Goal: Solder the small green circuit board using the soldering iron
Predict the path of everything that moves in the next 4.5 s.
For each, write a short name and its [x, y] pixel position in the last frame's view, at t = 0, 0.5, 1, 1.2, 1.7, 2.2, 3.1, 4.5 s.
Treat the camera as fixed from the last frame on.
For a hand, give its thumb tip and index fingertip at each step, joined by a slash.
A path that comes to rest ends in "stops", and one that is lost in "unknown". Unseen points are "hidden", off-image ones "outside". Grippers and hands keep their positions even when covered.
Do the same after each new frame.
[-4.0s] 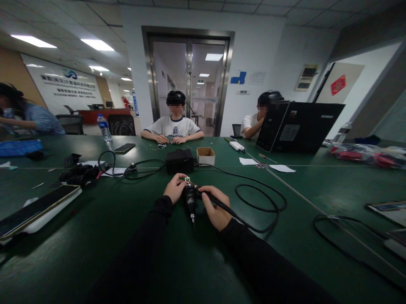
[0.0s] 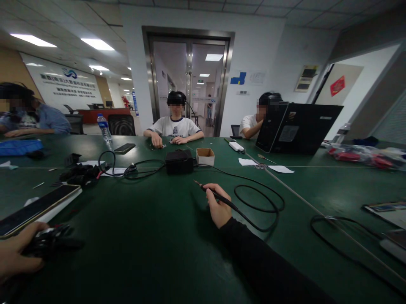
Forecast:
black electric screwdriver: hidden hidden [123, 236] [161, 220] [191, 202] stops
corded soldering iron: [215, 193] [214, 194] [216, 195] [215, 195] [216, 195] [216, 193] [213, 194] [208, 198]
right hand: [208, 189]/[204, 189] [207, 190]/[203, 189] [207, 189]/[203, 190] [208, 189]/[203, 190] [209, 189]/[204, 188] [209, 189]/[204, 188] [208, 191]/[203, 190] [202, 196]/[196, 194]

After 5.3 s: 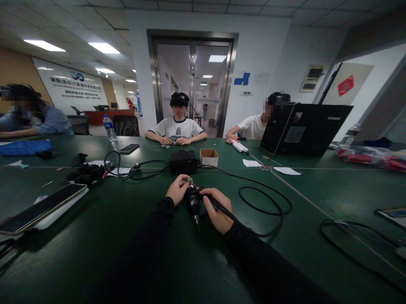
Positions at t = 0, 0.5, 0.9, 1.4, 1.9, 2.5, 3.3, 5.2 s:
black electric screwdriver: [193, 202] [193, 202] [193, 202] [193, 202] [193, 202] [193, 202] [194, 202] [75, 243]
corded soldering iron: [213, 199] [212, 198] [212, 198] [213, 197] [213, 198] [213, 198] [220, 195] [219, 196]
left hand: [189, 184]/[190, 179] [189, 184]/[190, 179] [189, 184]/[189, 179] [189, 184]/[189, 179] [189, 184]/[190, 179] [189, 184]/[189, 180] [199, 193]/[192, 188] [90, 243]/[101, 216]
right hand: [206, 197]/[201, 196] [208, 195]/[203, 194] [208, 196]/[203, 194] [208, 196]/[203, 194] [207, 196]/[202, 195] [208, 196]/[203, 194] [214, 190]/[209, 189] [213, 191]/[208, 191]

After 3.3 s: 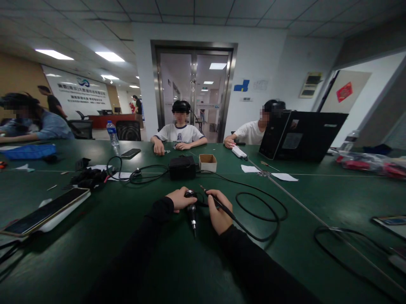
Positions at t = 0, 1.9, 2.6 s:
black electric screwdriver: [192, 207] [77, 245] [186, 207]
left hand: [197, 198]/[190, 193] [91, 245]/[102, 220] [192, 209]/[187, 195]

